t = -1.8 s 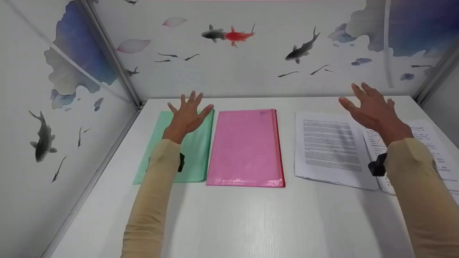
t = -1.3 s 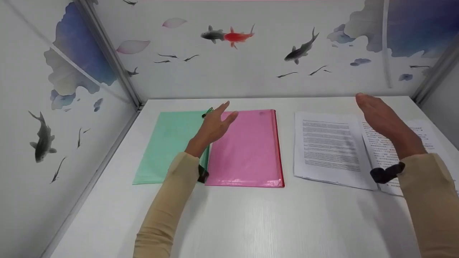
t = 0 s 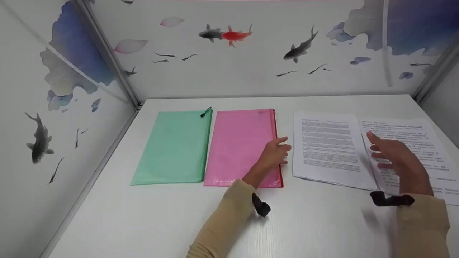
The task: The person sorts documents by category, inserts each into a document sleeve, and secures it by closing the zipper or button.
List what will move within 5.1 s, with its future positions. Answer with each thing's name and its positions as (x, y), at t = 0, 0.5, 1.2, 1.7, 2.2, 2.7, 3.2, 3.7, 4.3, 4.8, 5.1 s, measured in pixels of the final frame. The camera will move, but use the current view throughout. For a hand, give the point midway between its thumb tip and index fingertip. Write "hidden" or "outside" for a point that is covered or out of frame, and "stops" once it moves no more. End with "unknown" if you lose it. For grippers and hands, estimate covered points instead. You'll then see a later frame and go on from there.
white document with dense printed paragraphs: (329, 147) (329, 147) (327, 148) (324, 139) (328, 129) (331, 128) (333, 125) (336, 126) (336, 127) stops
left hand: (292, 142) (298, 150) (296, 157) (295, 148) (295, 142) (295, 140) (290, 139) (276, 134) (276, 144) (273, 147) (275, 150)
right hand: (374, 138) (369, 147) (366, 148) (362, 149) (363, 138) (365, 135) (367, 131) stops

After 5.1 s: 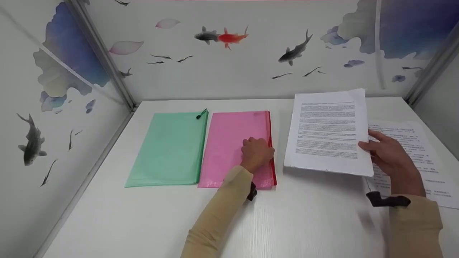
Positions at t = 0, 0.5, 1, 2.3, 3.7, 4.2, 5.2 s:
pink zippered document sleeve: (237, 148) (237, 148) (236, 146) (233, 140) stops
white document with dense printed paragraphs: (328, 131) (327, 131) (324, 130) (307, 130) (298, 132) (289, 133) (278, 134)
left hand: (270, 152) (272, 149) (265, 145) (262, 132) (269, 137) (268, 136) (265, 134)
right hand: (362, 136) (361, 135) (358, 133) (342, 129) (334, 129) (324, 130) (319, 131)

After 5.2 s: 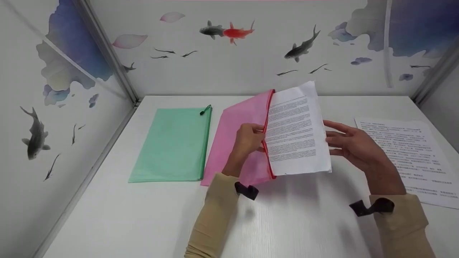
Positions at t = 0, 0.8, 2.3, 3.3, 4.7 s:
white document with dense printed paragraphs: (283, 132) (271, 134) (251, 138) stops
right hand: (325, 130) (311, 133) (282, 135) (274, 137) (283, 98)

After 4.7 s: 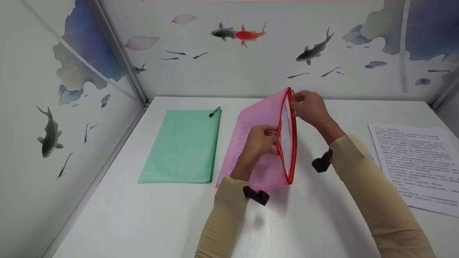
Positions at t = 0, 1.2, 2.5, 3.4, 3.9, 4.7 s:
left hand: (284, 134) (288, 144) (291, 153) (301, 123) (302, 125) (298, 133)
right hand: (294, 102) (295, 91) (292, 101) (293, 101) (293, 102) (296, 98)

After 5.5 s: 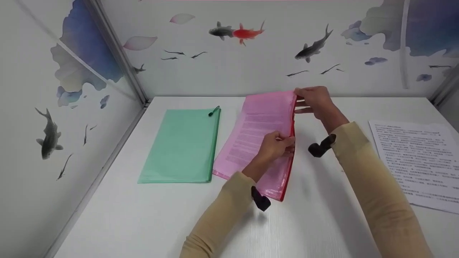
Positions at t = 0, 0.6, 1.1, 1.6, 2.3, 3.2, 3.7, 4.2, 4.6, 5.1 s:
pink zippered document sleeve: (261, 139) (263, 139) (265, 138) (266, 139) (267, 140) (272, 137) (277, 137) (281, 136) (285, 136) (288, 138)
white document with dense printed paragraphs: (260, 139) (261, 139) (264, 138) (265, 139) (265, 140) (271, 137) (275, 137) (279, 136) (283, 136) (285, 138)
left hand: (296, 141) (294, 147) (292, 160) (291, 168) (290, 179) (289, 198) (290, 205) (289, 212) (287, 224) (288, 205)
right hand: (297, 93) (299, 92) (303, 90) (304, 90) (305, 90) (313, 88) (320, 86) (325, 85) (330, 85) (332, 91)

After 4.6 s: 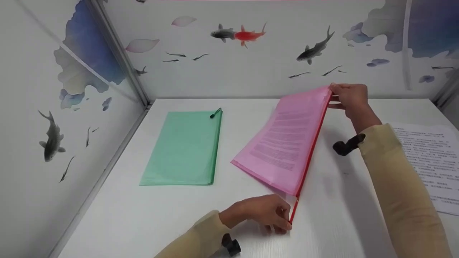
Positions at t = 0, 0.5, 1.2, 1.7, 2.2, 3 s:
left hand: (290, 227) (290, 208) (270, 166) (274, 168) (275, 169) (252, 159)
right hand: (332, 86) (334, 92) (334, 112) (320, 133) (316, 146) (342, 153)

